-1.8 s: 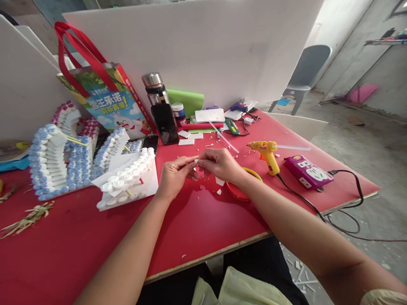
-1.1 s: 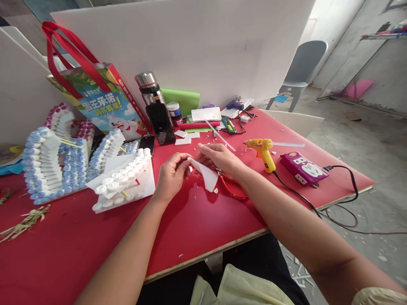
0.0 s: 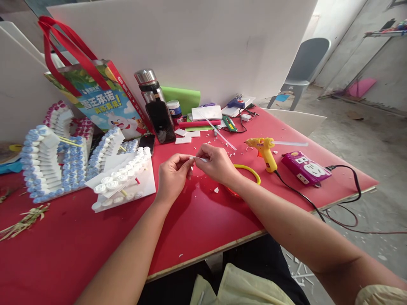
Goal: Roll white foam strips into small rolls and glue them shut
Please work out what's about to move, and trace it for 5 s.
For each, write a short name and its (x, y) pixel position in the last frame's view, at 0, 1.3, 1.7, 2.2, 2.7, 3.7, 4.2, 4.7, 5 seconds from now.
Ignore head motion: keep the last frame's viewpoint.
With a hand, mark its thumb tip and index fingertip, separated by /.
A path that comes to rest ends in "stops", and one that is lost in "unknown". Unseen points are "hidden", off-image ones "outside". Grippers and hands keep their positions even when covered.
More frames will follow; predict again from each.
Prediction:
white foam strip: (198, 159) (199, 167) (201, 167) (198, 164) (195, 157) (202, 166) (197, 159) (192, 161) (201, 165)
right hand: (198, 161)/(202, 163) (193, 161)/(198, 163) (193, 152)/(192, 158) (189, 158)/(196, 159) (195, 159)/(198, 162) (192, 150)/(197, 154) (191, 160)/(197, 160) (197, 165)/(198, 164) (193, 149)/(192, 159)

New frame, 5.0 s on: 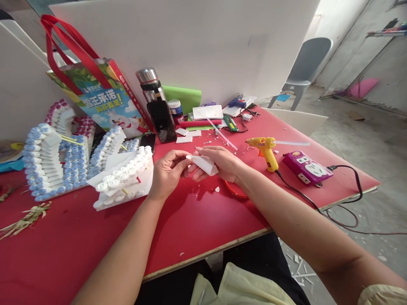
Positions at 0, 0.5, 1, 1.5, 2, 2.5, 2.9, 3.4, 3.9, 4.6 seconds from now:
white foam strip: (202, 164) (199, 164) (191, 158) (193, 162) (195, 162) (194, 161) (194, 159) (200, 158) (192, 156) (192, 161)
right hand: (194, 148)/(194, 158) (190, 159)/(195, 159) (195, 161)/(196, 162) (195, 161)/(196, 165) (194, 159)/(197, 162) (198, 160)/(199, 162) (200, 161)/(200, 163) (200, 147)/(194, 158) (193, 159)/(193, 163) (195, 162)/(198, 171)

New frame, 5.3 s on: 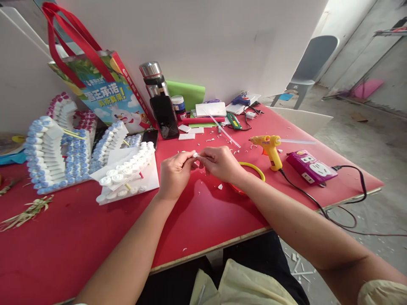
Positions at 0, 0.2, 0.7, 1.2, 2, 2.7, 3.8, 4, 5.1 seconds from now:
right hand: (199, 159)/(201, 166) (199, 156)/(203, 165) (200, 160)/(200, 165) (200, 157)/(199, 161) (197, 154)/(196, 160) (201, 157)/(202, 167) (198, 152)/(194, 157) (196, 153)/(200, 161) (202, 159)/(197, 164)

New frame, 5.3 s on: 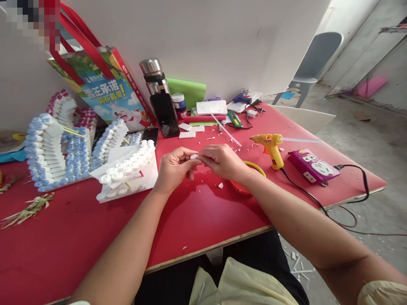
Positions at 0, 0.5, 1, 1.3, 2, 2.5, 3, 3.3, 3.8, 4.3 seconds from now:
left hand: (203, 160)/(198, 157) (200, 156)/(200, 155) stops
right hand: (200, 158)/(199, 165) (202, 156)/(205, 163) (201, 155)/(206, 163) (201, 154)/(205, 163) (198, 152)/(198, 157) (199, 152)/(203, 156) (198, 155)/(199, 162) (200, 154)/(204, 160) stops

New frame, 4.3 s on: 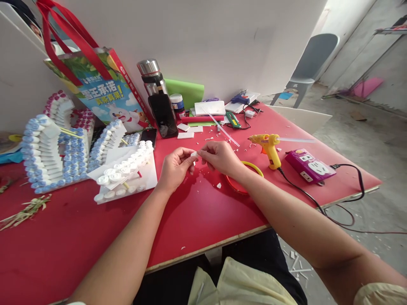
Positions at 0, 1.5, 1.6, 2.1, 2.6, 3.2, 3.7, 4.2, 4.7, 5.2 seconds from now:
white foam strip: (194, 154) (198, 150) (199, 151) (196, 148) (202, 155) (199, 160) (199, 162) (198, 162) (197, 166) (195, 163)
left hand: (198, 155)/(196, 155) (192, 160)/(197, 152) (194, 159)/(199, 152) (194, 156)/(193, 154) (194, 159)/(196, 157) (193, 162)/(194, 163) stops
right hand: (199, 153)/(203, 161) (199, 151)/(203, 152) (200, 148)/(207, 152) (204, 148)/(199, 139) (206, 158)/(195, 154) (201, 163)/(196, 161) (208, 164)/(194, 163) (202, 163)/(195, 160) (206, 163)/(198, 166) (209, 160)/(200, 164)

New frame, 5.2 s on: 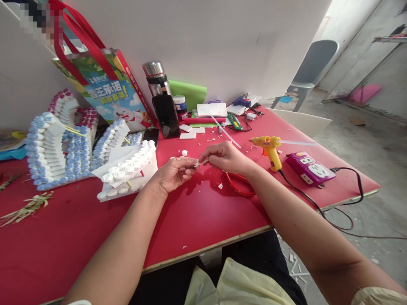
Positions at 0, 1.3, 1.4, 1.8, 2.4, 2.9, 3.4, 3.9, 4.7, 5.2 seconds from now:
left hand: (197, 162)/(196, 163) (204, 158)/(199, 160) (204, 158)/(198, 160) (203, 157)/(197, 158) (202, 159)/(201, 157) (201, 157)/(199, 155) (202, 160)/(200, 160) stops
right hand: (212, 160)/(202, 164) (204, 159)/(204, 163) (204, 160)/(204, 163) (198, 151)/(202, 165) (199, 150)/(206, 162) (199, 154)/(207, 159) (197, 160)/(203, 163) (201, 160)/(199, 160) stops

